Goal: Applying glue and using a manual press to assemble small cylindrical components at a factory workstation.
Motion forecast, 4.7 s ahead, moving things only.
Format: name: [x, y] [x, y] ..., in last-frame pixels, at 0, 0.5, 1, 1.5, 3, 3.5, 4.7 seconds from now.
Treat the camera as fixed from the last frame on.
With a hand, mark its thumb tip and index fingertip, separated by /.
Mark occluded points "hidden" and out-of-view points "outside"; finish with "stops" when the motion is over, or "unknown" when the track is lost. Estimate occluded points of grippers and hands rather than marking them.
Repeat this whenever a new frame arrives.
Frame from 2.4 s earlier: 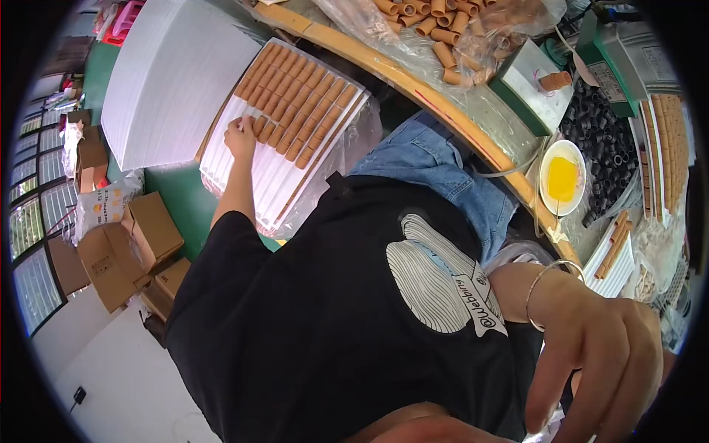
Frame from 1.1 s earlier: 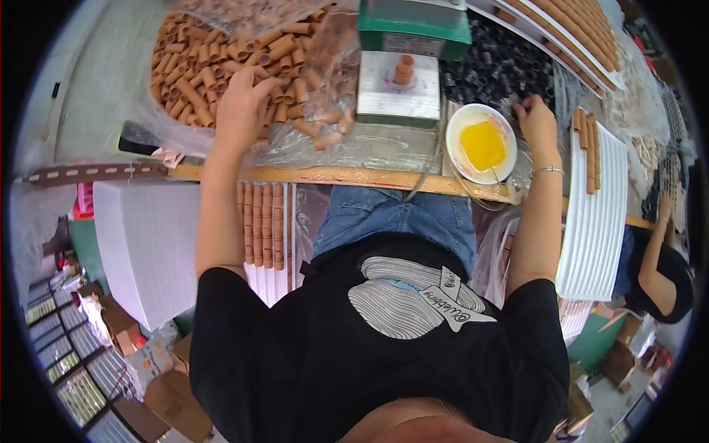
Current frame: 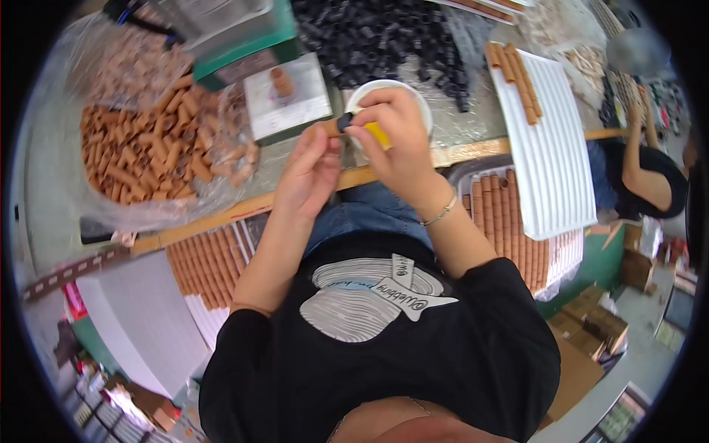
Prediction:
brown tube assembly: [281, 82] [281, 82] [281, 82] [281, 82] [285, 81] [272, 147] [185, 179]
short brown tube: [329, 128] [329, 134] [304, 134] [307, 133] [302, 88] [278, 92] [278, 92]
black plastic connector: [345, 122] [348, 130] [329, 132] [332, 128] hidden hidden hidden
short brown tube: [532, 115] [532, 115] [530, 108] [375, 112] [303, 74] [272, 80] [272, 80]
left hand: [316, 133]/[326, 126] [320, 137]/[328, 128] [297, 137]/[302, 129] [303, 135]/[300, 125] [281, 96]/[268, 72] [261, 148]/[253, 112] [207, 164]/[196, 159]
right hand: [354, 133]/[363, 125] [360, 144]/[369, 131] [520, 111]/[536, 115] [390, 105]/[391, 99] [303, 96]/[311, 78] [296, 135]/[302, 96] [416, 60]/[418, 59]

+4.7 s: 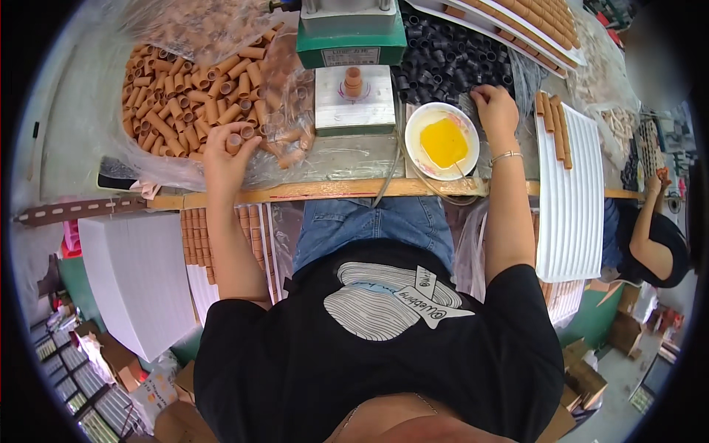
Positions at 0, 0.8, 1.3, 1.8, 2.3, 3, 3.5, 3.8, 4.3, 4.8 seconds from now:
brown tube assembly: [234, 144] [374, 158] [382, 161] [374, 155] [360, 143] [349, 148] [341, 152] [367, 162] [247, 160] hidden
short brown tube: [353, 87] [353, 87] [353, 87] [353, 87] [353, 87] [340, 81] [364, 155] [396, 159] [263, 146] hidden
short brown tube: [353, 75] [353, 75] [353, 75] [353, 75] [353, 75] [340, 72] [364, 143] [401, 153] hidden hidden
short brown tube: [247, 134] [401, 138] [404, 139] [393, 137] [391, 135] [362, 85] [354, 86] stops
black plastic connector: [479, 94] [450, 139] [418, 132] [401, 135] [408, 136] hidden hidden hidden hidden hidden
short brown tube: hidden hidden hidden [552, 117] [427, 138] [368, 73] [353, 73] stops
left hand: [261, 136]/[251, 128] [378, 131]/[397, 133] [388, 134]/[404, 135] [373, 131]/[393, 132] [385, 137]/[381, 126] [347, 87]/[340, 69] [371, 169]/[361, 141] [397, 173]/[372, 149] [267, 145]/[271, 131] [251, 156]/[250, 145]
right hand: [476, 93]/[478, 92] [458, 150]/[464, 143] [429, 144]/[432, 140] [545, 112]/[556, 116] [431, 148]/[436, 132] [357, 94]/[368, 69] [366, 149]/[358, 132] [387, 163]/[393, 153] [480, 91]/[494, 93] [490, 129]/[494, 124]

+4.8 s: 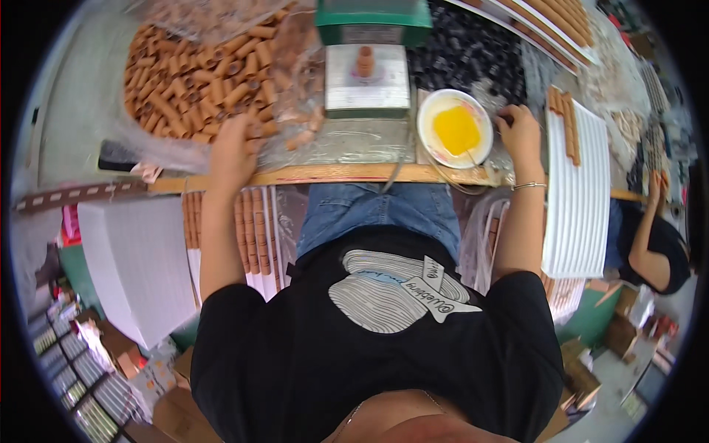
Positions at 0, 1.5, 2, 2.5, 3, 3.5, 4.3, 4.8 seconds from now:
brown tube assembly: hidden [394, 157] [392, 157] [380, 138] [330, 136] [331, 141] [249, 190] [198, 268]
short brown tube: hidden [413, 147] [412, 147] [398, 132] [347, 123] [346, 130] [256, 173] [192, 256]
short brown tube: [264, 130] [425, 129] [422, 124] [418, 116] [355, 102] [355, 110] [248, 157] [183, 244]
black plastic connector: [502, 117] [459, 132] [426, 123] [427, 123] [370, 103] [371, 113] [265, 150] [185, 235]
short brown tube: hidden hidden hidden [567, 139] [447, 123] [450, 121] [465, 112] [282, 242]
left hand: [255, 139]/[254, 128] [403, 117]/[417, 121] [398, 118]/[410, 117] [400, 111]/[406, 108] [339, 103]/[347, 98] [342, 111]/[345, 102] [239, 163]/[245, 155] [178, 253]/[182, 242]
right hand: [499, 119]/[503, 114] [463, 137]/[465, 136] [475, 136]/[479, 132] [565, 135]/[573, 147] [494, 123]/[499, 119] [448, 123]/[464, 127] [484, 116]/[466, 114] [288, 236]/[295, 236]

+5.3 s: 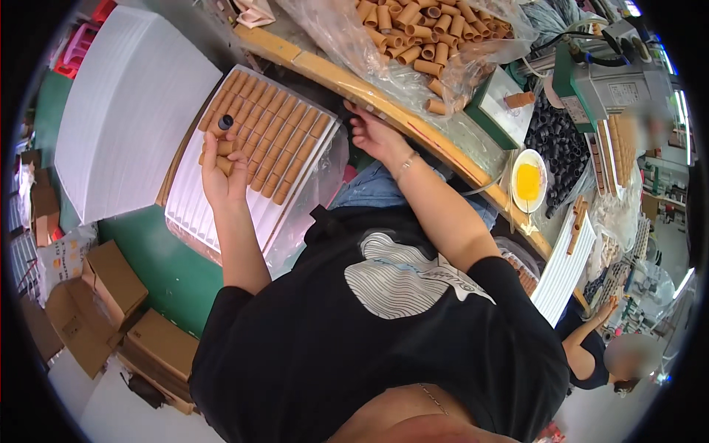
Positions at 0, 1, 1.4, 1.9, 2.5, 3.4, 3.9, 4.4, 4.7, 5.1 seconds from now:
brown tube assembly: [220, 164] [446, 134] [483, 123] [493, 132] [486, 136] [476, 142] [390, 148] [199, 149] [197, 149] hidden
short brown tube: [223, 147] [458, 140] [493, 127] [503, 123] [496, 124] [486, 127] [402, 140] [205, 148] hidden hidden
short brown tube: [513, 102] [513, 102] [513, 102] [513, 102] [513, 102] [499, 155] [415, 156] hidden hidden hidden
short brown tube: [526, 99] [526, 99] [526, 99] [526, 99] [526, 99] [507, 152] [424, 149] hidden hidden hidden
short brown tube: [219, 128] [477, 128] [515, 140] [524, 141] [525, 130] [515, 102] stops
black plastic connector: [226, 122] [473, 142] [511, 149] [514, 152] hidden hidden hidden hidden hidden hidden
short brown tube: hidden [575, 222] [588, 215] [522, 161] [533, 126] hidden hidden [528, 98] stops
left hand: [207, 138]/[217, 127] [465, 122]/[468, 115] [506, 131]/[503, 120] [513, 146]/[514, 126] [501, 109]/[502, 78] [494, 168]/[493, 136] [409, 169]/[407, 141] [212, 156]/[198, 151] [199, 139]/[189, 145] [184, 154]/[180, 149]
right hand: [355, 112]/[354, 119] [570, 222]/[576, 225] [580, 211]/[584, 211] [502, 164]/[525, 140] [509, 130]/[521, 125] [498, 155]/[496, 145] [472, 170]/[475, 161] [487, 172]/[485, 167] [486, 167]/[485, 162] [498, 172]/[496, 169]

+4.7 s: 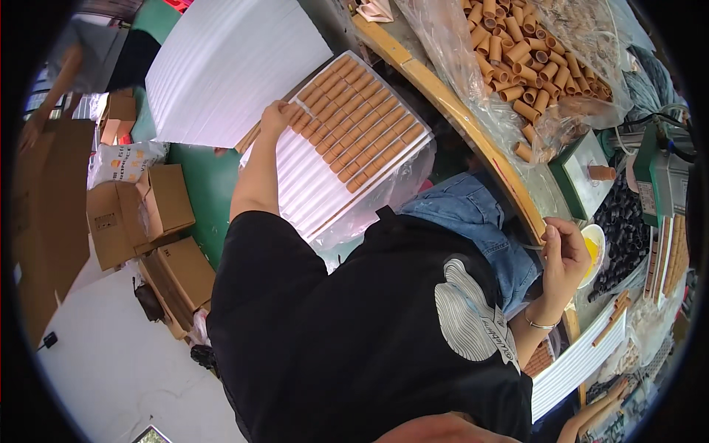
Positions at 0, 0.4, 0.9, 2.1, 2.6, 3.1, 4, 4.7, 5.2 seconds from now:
brown tube assembly: hidden hidden hidden [534, 112] [523, 111] [299, 107] hidden hidden hidden
short brown tube: hidden hidden hidden hidden hidden hidden hidden [505, 115] [584, 250]
left hand: [295, 105]/[284, 107] [277, 113]/[274, 107] [283, 105]/[271, 100] [539, 127]/[538, 106] [520, 128]/[525, 111] [303, 100]/[295, 111] [390, 142]/[388, 145] [490, 114]/[503, 104] [559, 247]/[575, 234]
right hand: [549, 228]/[550, 223] [558, 237]/[558, 233] [617, 301]/[616, 298] [615, 308]/[611, 305] [617, 302]/[614, 297] [620, 301]/[613, 298] [616, 305]/[611, 302] [585, 276]/[589, 276] [597, 280]/[597, 278]

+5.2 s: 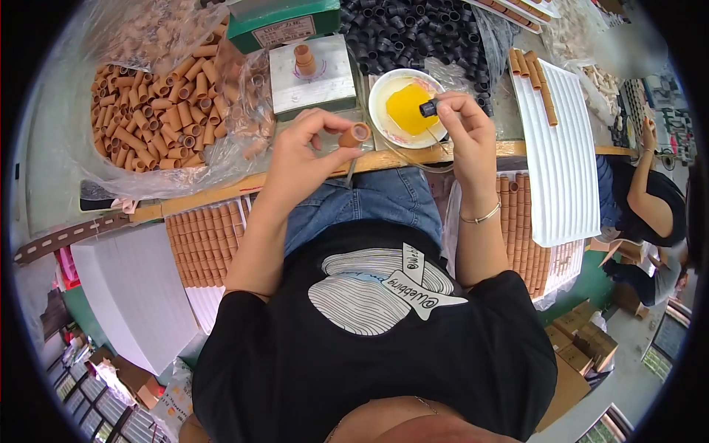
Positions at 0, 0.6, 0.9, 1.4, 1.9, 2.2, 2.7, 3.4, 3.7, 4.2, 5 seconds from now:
short brown tube: [306, 66] [306, 66] [306, 66] [306, 66] [306, 66] [306, 60] [327, 148] [356, 153] [209, 136] [195, 154] [299, 164]
short brown tube: [302, 53] [302, 53] [302, 53] [302, 53] [302, 53] [303, 50] [322, 138] [358, 146] [202, 133] [194, 146] [299, 157]
short brown tube: [354, 135] [357, 127] [337, 116] [355, 115] [335, 123] [319, 60] [305, 67] stops
black plastic connector: [429, 107] [372, 119] [344, 107] [373, 106] hidden hidden hidden hidden hidden hidden hidden
short brown tube: hidden hidden [549, 93] [512, 81] [331, 108] [324, 45] [302, 53] stops
short brown tube: hidden hidden hidden hidden hidden hidden hidden hidden hidden [208, 131] [329, 147]
left hand: [355, 154]/[349, 128] [364, 141]/[356, 121] [346, 135]/[340, 113] [354, 129]/[355, 105] [329, 119]/[324, 89] [304, 67]/[297, 42] [327, 163]/[318, 122] [363, 159]/[343, 125] [238, 127]/[219, 113] [212, 142]/[204, 126] [337, 163]/[333, 140]
right hand: [434, 112]/[432, 109] [387, 130]/[389, 120] [544, 85]/[558, 95] [517, 77]/[518, 76] [346, 139]/[348, 124] [325, 68]/[332, 55] [325, 151]/[325, 131] [365, 148]/[371, 132] [471, 95]/[474, 82] [484, 123]/[481, 111] [472, 123]/[476, 115]

